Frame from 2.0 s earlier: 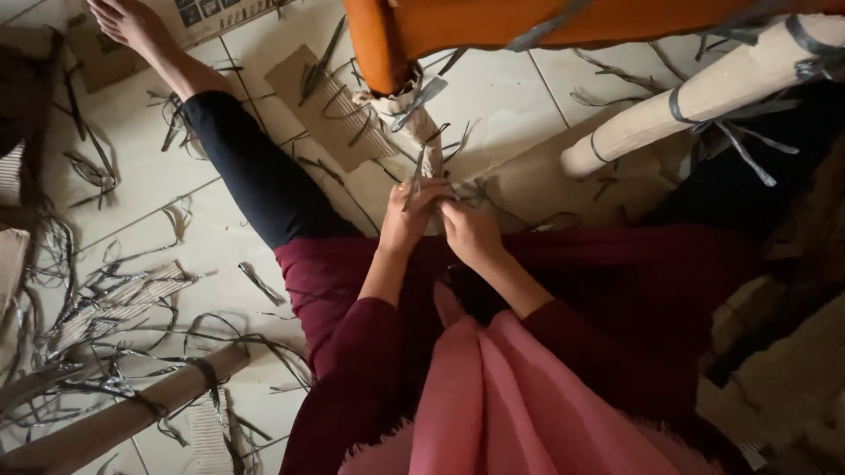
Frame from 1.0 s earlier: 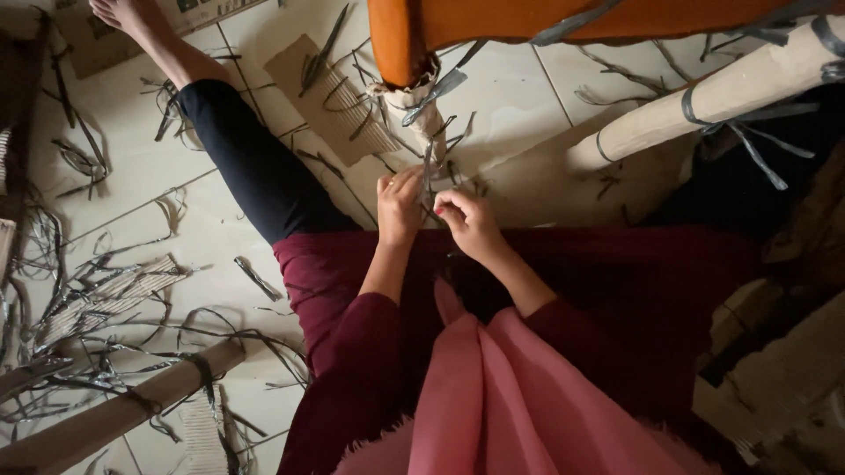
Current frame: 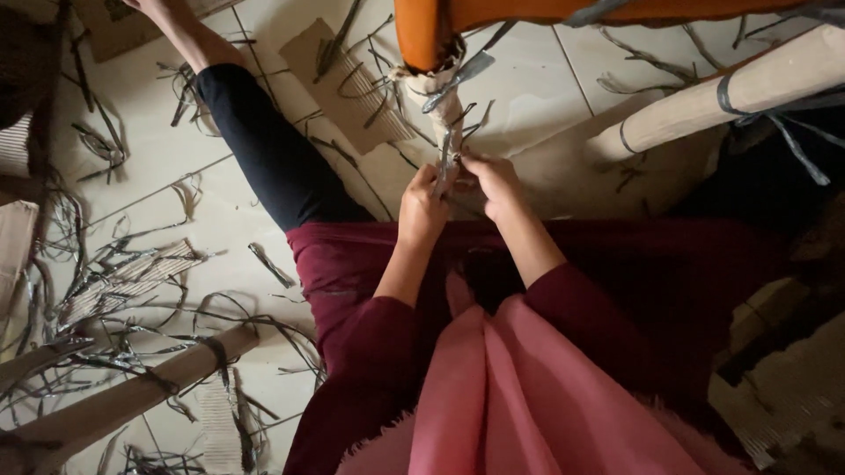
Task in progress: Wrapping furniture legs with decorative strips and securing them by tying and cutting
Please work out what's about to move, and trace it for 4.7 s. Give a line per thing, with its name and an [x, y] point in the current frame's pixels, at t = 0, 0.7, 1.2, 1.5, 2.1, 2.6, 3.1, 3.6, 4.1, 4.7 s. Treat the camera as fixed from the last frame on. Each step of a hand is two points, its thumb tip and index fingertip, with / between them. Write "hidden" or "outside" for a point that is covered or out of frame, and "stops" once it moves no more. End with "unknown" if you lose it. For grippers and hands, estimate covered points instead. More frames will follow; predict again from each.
left hand: [444, 191]/[453, 177] [443, 195]/[454, 176] [431, 188]/[429, 174] [423, 181]/[427, 172] [420, 176]/[426, 173] [424, 152]/[428, 145] [444, 155]/[445, 156] [469, 150]/[462, 152] [473, 162]/[464, 155] [452, 160]/[445, 159]
right hand: [452, 150]/[461, 152] [462, 158]/[465, 158] [483, 156]/[476, 160] [458, 173]/[458, 182] [470, 144]/[471, 146] [478, 141]/[472, 148] [479, 162]/[480, 160] [475, 170]/[471, 169] [453, 161]/[462, 168] [457, 153]/[460, 146]

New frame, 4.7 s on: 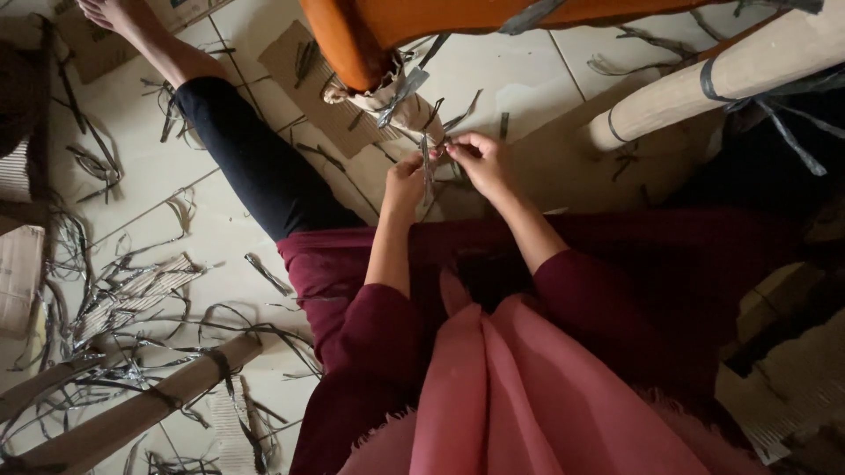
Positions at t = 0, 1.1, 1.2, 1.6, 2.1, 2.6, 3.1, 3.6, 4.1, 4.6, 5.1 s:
grey plastic tying strip: [432, 156] [437, 151] stops
left hand: [437, 156]/[430, 154] [447, 145]/[439, 157] [448, 143]/[441, 156] [446, 146]/[432, 152] [446, 145]/[442, 161] [447, 147]/[442, 161] [439, 151]/[436, 164] [433, 151]/[438, 157] [432, 150]/[437, 164] [439, 149]/[440, 163] [430, 159]/[429, 162]

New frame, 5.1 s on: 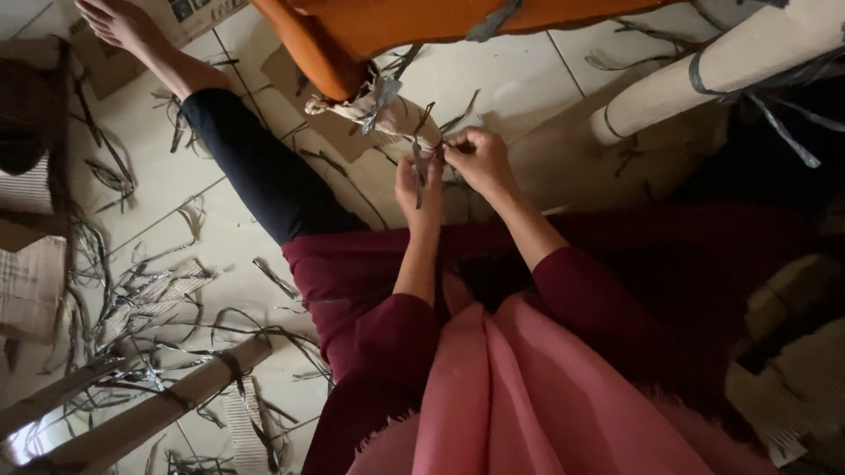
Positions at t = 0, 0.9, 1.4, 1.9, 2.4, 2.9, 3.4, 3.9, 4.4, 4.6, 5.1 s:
metal scissors with dark handles: hidden hidden hidden hidden [498, 222] [505, 194] [490, 163] [489, 162] [495, 162] [500, 159] [477, 158]
grey plastic tying strip: [426, 153] [430, 149] [435, 178] [431, 188] [412, 192] [422, 189] [422, 189] [422, 189] [452, 202] [460, 229] [431, 251]
left hand: [428, 162]/[428, 165] [411, 155]/[415, 155] [443, 186]/[441, 181] [438, 193]/[449, 197] [408, 190]/[420, 188] [446, 207]/[446, 211] [459, 215]/[462, 221] [474, 202]/[459, 203] [466, 217]/[467, 229] [459, 222]/[454, 235] [436, 224]/[433, 237]
right hand: [440, 148]/[449, 144] [471, 130]/[481, 121] [474, 196]/[469, 189] [487, 232]/[479, 227] [523, 219]/[525, 190] [520, 188]/[515, 179] [495, 254]/[482, 232] [498, 190]/[512, 191] [473, 204]/[507, 210] [486, 200]/[508, 206] [488, 195]/[498, 172]

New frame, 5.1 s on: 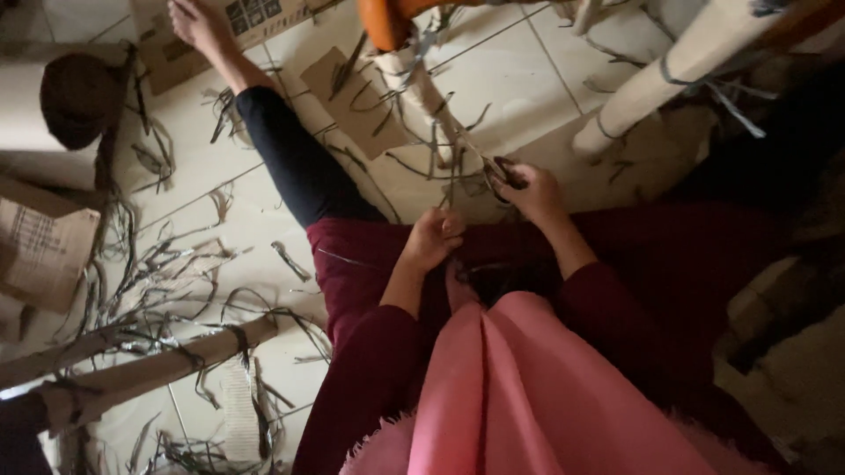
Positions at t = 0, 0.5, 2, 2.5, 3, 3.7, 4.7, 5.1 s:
metal scissors with dark handles: [488, 162] [509, 189] [492, 226] [487, 206] [470, 184] [503, 198] [495, 182] [466, 153]
grey plastic tying strip: [452, 182] [409, 155] [395, 150] [393, 150] [412, 140] [420, 153] [347, 144] [346, 153]
left hand: [448, 213]/[445, 226] [429, 205]/[426, 218] [403, 201]/[402, 216] [402, 205]/[400, 217] [410, 211]/[406, 224] [403, 137]/[432, 131] [414, 140]/[423, 159] [420, 148]/[425, 166]
right hand: [497, 191]/[507, 173] [485, 214]/[496, 200] [492, 253]/[513, 258] [487, 239]/[507, 243] [474, 209]/[489, 217] [531, 231]/[525, 230] [506, 236]/[512, 218] [469, 206]/[491, 197]

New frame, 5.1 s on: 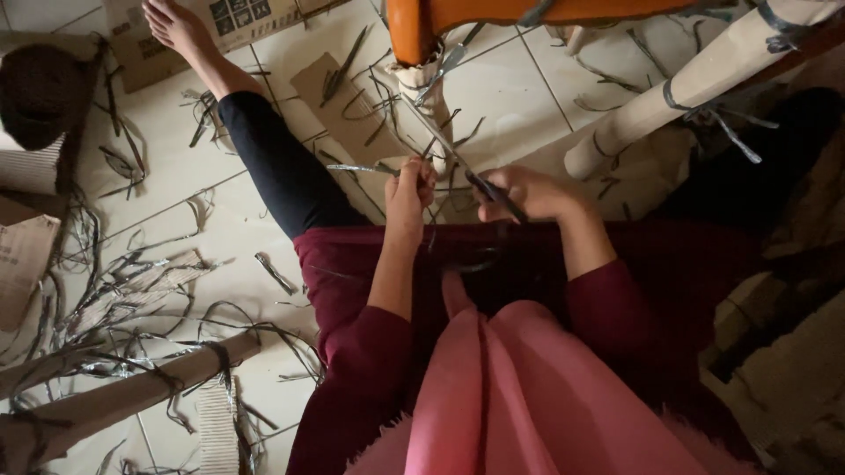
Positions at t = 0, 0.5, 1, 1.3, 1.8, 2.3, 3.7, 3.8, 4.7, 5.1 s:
metal scissors with dark handles: [463, 166] [500, 215] [490, 207] [487, 204] [479, 190] [485, 199] [500, 222] [502, 217] [474, 208] [474, 208]
grey plastic tying strip: [372, 169] [374, 172] [369, 173] [372, 175] [368, 177] [369, 177] [352, 182] [361, 181] hidden hidden
left hand: [420, 160]/[425, 178] [416, 158]/[421, 179] [412, 156]/[417, 175] [418, 163]/[417, 180] [416, 160]/[414, 180] [413, 158]/[416, 177] [386, 158]/[400, 168] [398, 163]/[413, 171] [577, 211]/[584, 214] [560, 240]/[544, 237]
right hand: [470, 220]/[490, 210] [494, 256]/[518, 243] [501, 249]/[501, 238] [487, 243]/[503, 229] [479, 229]/[512, 226] [490, 242]/[513, 237] [489, 246]/[502, 240] [505, 240]/[505, 223] [547, 184]/[551, 175] [693, 158]/[691, 150]

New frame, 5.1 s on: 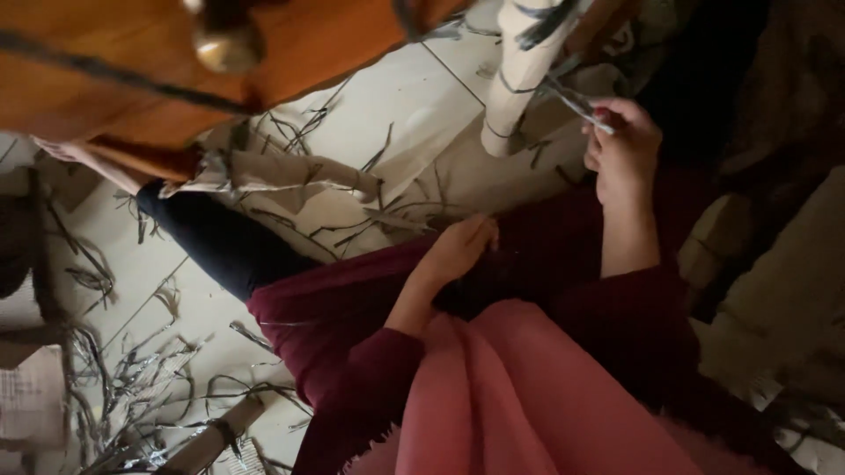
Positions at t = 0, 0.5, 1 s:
loose dark grey plastic strip: [420, 205] [422, 210] [395, 219]
left hand: [494, 236]/[481, 235] [420, 247]/[421, 220] [438, 240]/[431, 230]
right hand: [599, 111]/[595, 103] [505, 180]/[504, 174] [438, 234]/[450, 221]

